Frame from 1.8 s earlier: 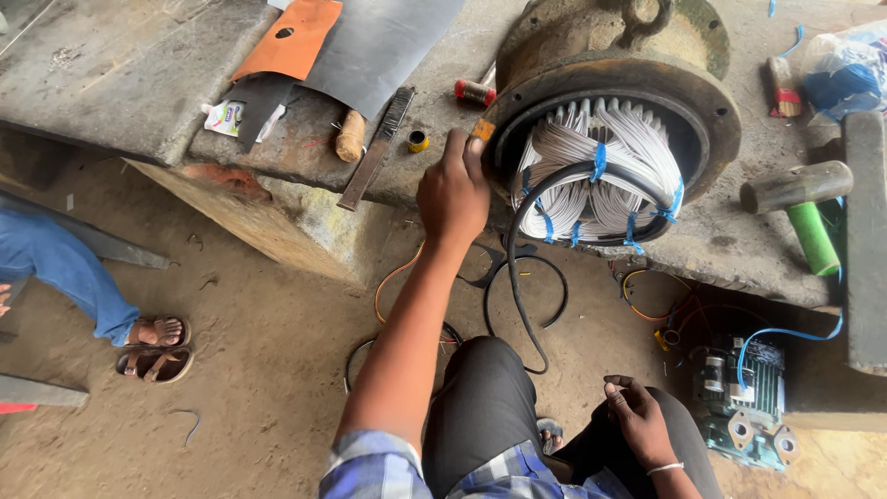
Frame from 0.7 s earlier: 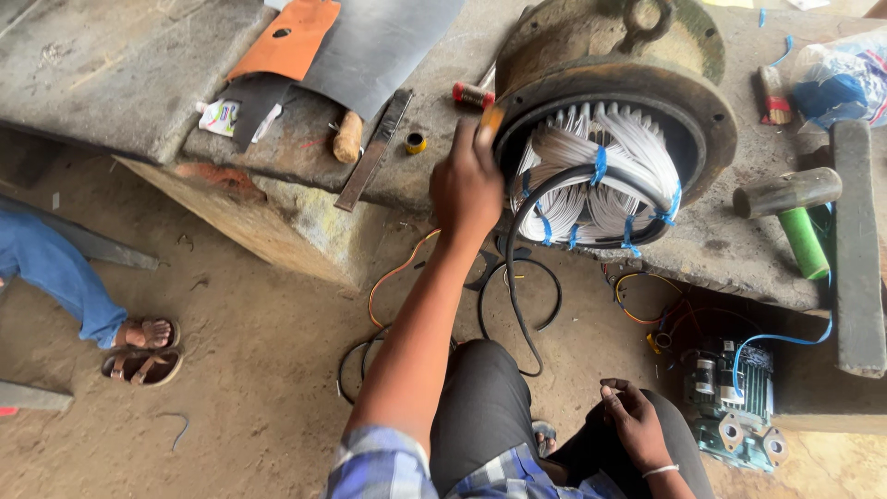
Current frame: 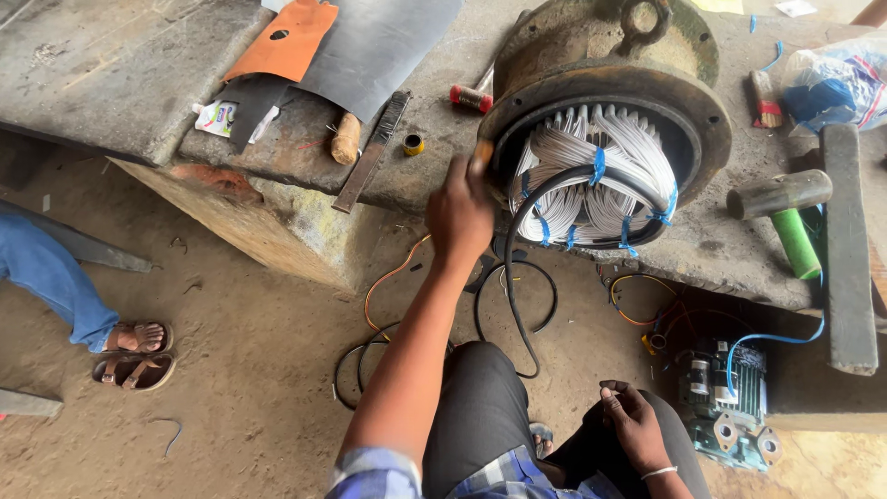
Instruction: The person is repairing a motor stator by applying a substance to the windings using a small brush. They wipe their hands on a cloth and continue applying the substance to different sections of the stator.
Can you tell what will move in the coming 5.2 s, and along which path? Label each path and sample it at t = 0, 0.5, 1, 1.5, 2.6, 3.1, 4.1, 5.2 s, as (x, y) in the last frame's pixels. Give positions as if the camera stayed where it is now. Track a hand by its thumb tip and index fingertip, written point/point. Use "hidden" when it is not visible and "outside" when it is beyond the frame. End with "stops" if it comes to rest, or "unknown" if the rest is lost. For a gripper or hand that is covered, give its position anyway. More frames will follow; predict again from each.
small orange sandpaper piece: (482, 150) (482, 154) (491, 115) (482, 145) (486, 164) (490, 159) (489, 157) (487, 129)
left hand: (476, 155)/(477, 159) (473, 166)/(475, 170) (482, 139)/(484, 136) (473, 164)/(477, 168) (483, 180)/(484, 186) (490, 175)/(491, 179) (485, 176)/(488, 185) (481, 148)/(485, 155)
right hand: (601, 391)/(598, 389) (602, 393)/(598, 387) (605, 391)/(601, 387) (604, 390)/(601, 386) (604, 392)/(601, 389) (608, 392)/(604, 387) (600, 394)/(599, 390) outside

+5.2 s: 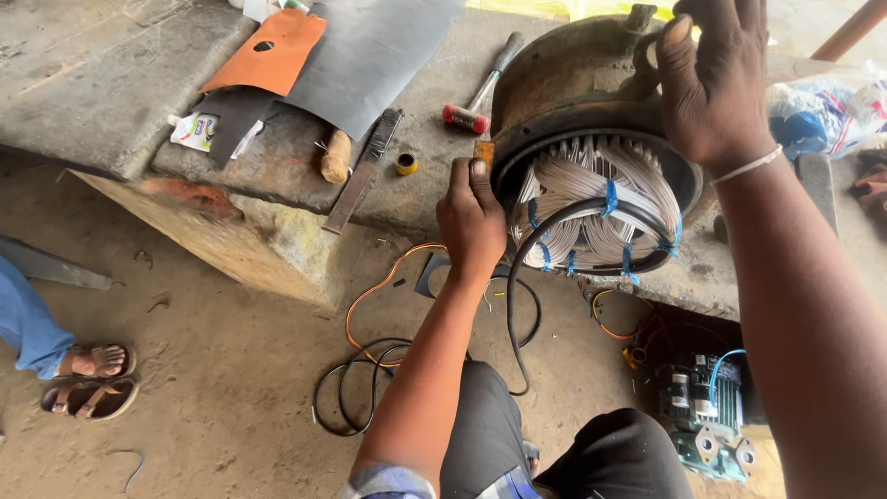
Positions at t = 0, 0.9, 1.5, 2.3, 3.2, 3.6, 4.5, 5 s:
small orange sandpaper piece: (484, 152) (483, 163) (478, 177) (480, 152) (488, 133) (488, 164) (504, 120) (497, 114)
left hand: (478, 171)/(481, 178) (477, 182)/(479, 188) (474, 186)/(479, 194) (474, 171)/(478, 178) (482, 156)/(483, 159) (482, 176)/(484, 185) (493, 140)/(497, 143) (488, 132)/(490, 135)
right hand: (673, 32)/(677, 12) (679, 32)/(685, 12) (676, 31)/(683, 4) (676, 33)/(683, 5) (676, 32)/(682, 2) (672, 27)/outside (714, 27)/(690, 40) (709, 20)/(689, 31)

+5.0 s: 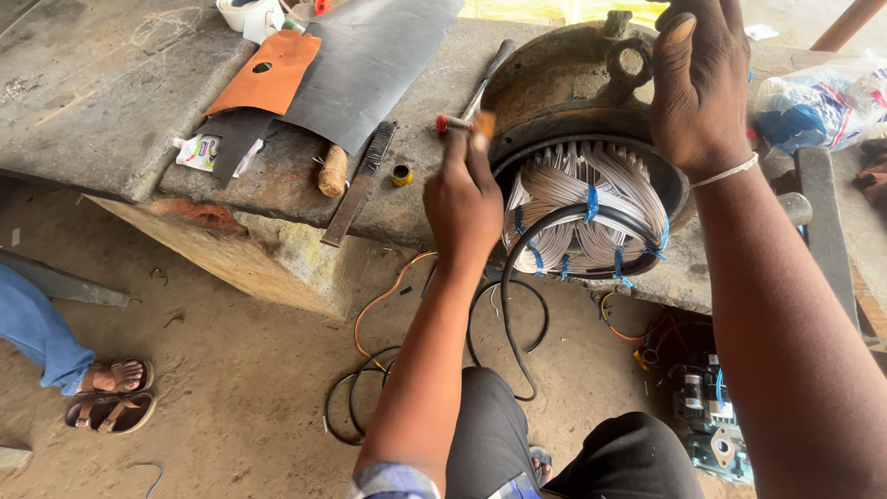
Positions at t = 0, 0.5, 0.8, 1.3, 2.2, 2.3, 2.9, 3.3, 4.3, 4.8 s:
small orange sandpaper piece: (484, 123) (487, 153) (487, 153) (486, 153) (489, 163) (499, 140) (478, 163) (508, 89) (494, 118) (526, 104)
left hand: (476, 142)/(479, 144) (480, 168)/(480, 177) (479, 166)/(482, 167) (477, 166)/(480, 168) (484, 166)/(484, 169) (490, 157)/(487, 162) (475, 171)/(472, 175) (493, 114)/(490, 119) (484, 127)/(473, 128) (511, 122)/(502, 112)
right hand: (678, 25)/(665, 35) (672, 30)/(666, 38) (675, 32)/(661, 38) (671, 24)/outside (666, 22)/(649, 4) (666, 22)/outside (737, 263)/(756, 234) (612, 421)/(600, 407) (598, 410)/(584, 397) (565, 434)/(558, 409)

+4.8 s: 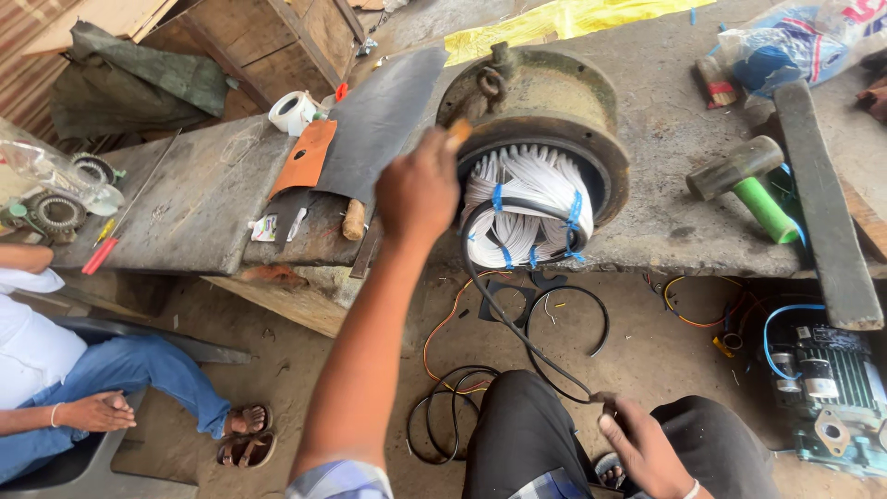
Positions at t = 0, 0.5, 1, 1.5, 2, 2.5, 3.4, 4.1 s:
small orange sandpaper piece: (460, 130) (486, 128) (494, 130) (497, 130) (509, 126) (549, 120) (570, 138) (629, 140)
left hand: (451, 147)/(444, 142) (475, 141)/(465, 140) (484, 142)/(473, 143) (484, 141)/(474, 138) (501, 135)/(485, 137) (535, 123)/(521, 131) (556, 136)/(550, 134) (601, 151)/(593, 151)
right hand: (599, 420)/(596, 398) (598, 438)/(594, 398) (599, 437)/(594, 398) (599, 435)/(596, 396) (602, 434)/(598, 398) (606, 433)/(602, 396) (606, 430)/(602, 393) (614, 420)/(613, 394)

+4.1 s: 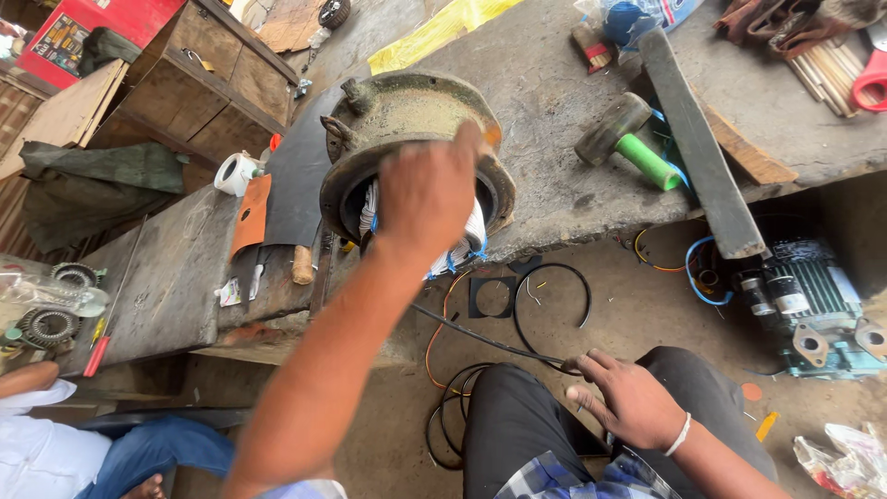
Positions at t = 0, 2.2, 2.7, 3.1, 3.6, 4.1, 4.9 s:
small orange sandpaper piece: (491, 134) (536, 186) (527, 166) (538, 183) (542, 203) (537, 177) (540, 159)
motor stator with white windings: (419, 172) hidden hidden hidden (444, 169) (441, 168) (435, 171)
right hand: (569, 393)/(569, 367) (536, 194)/(541, 213) (538, 183)/(543, 204) (543, 199)/(546, 219) (540, 190)/(544, 208) (539, 179)/(543, 200) (543, 162)/(553, 183)

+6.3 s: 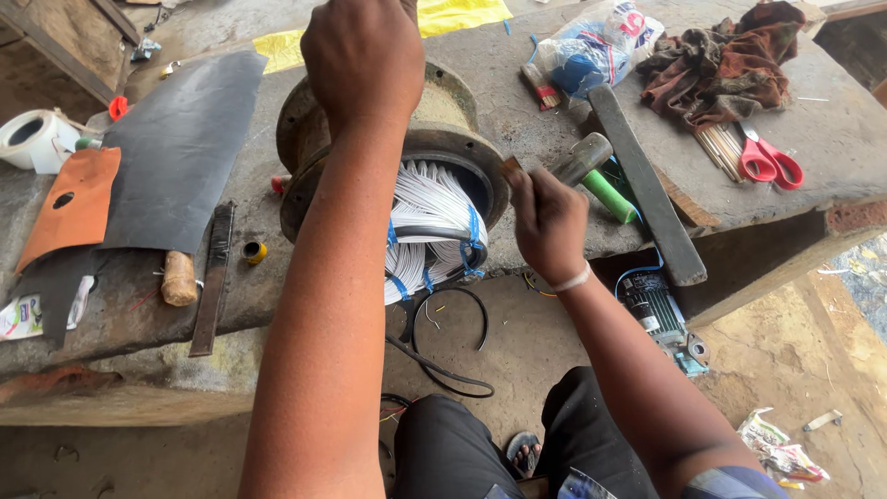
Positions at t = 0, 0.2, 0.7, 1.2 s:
small orange sandpaper piece: (510, 166) (501, 160) (486, 147) (508, 163)

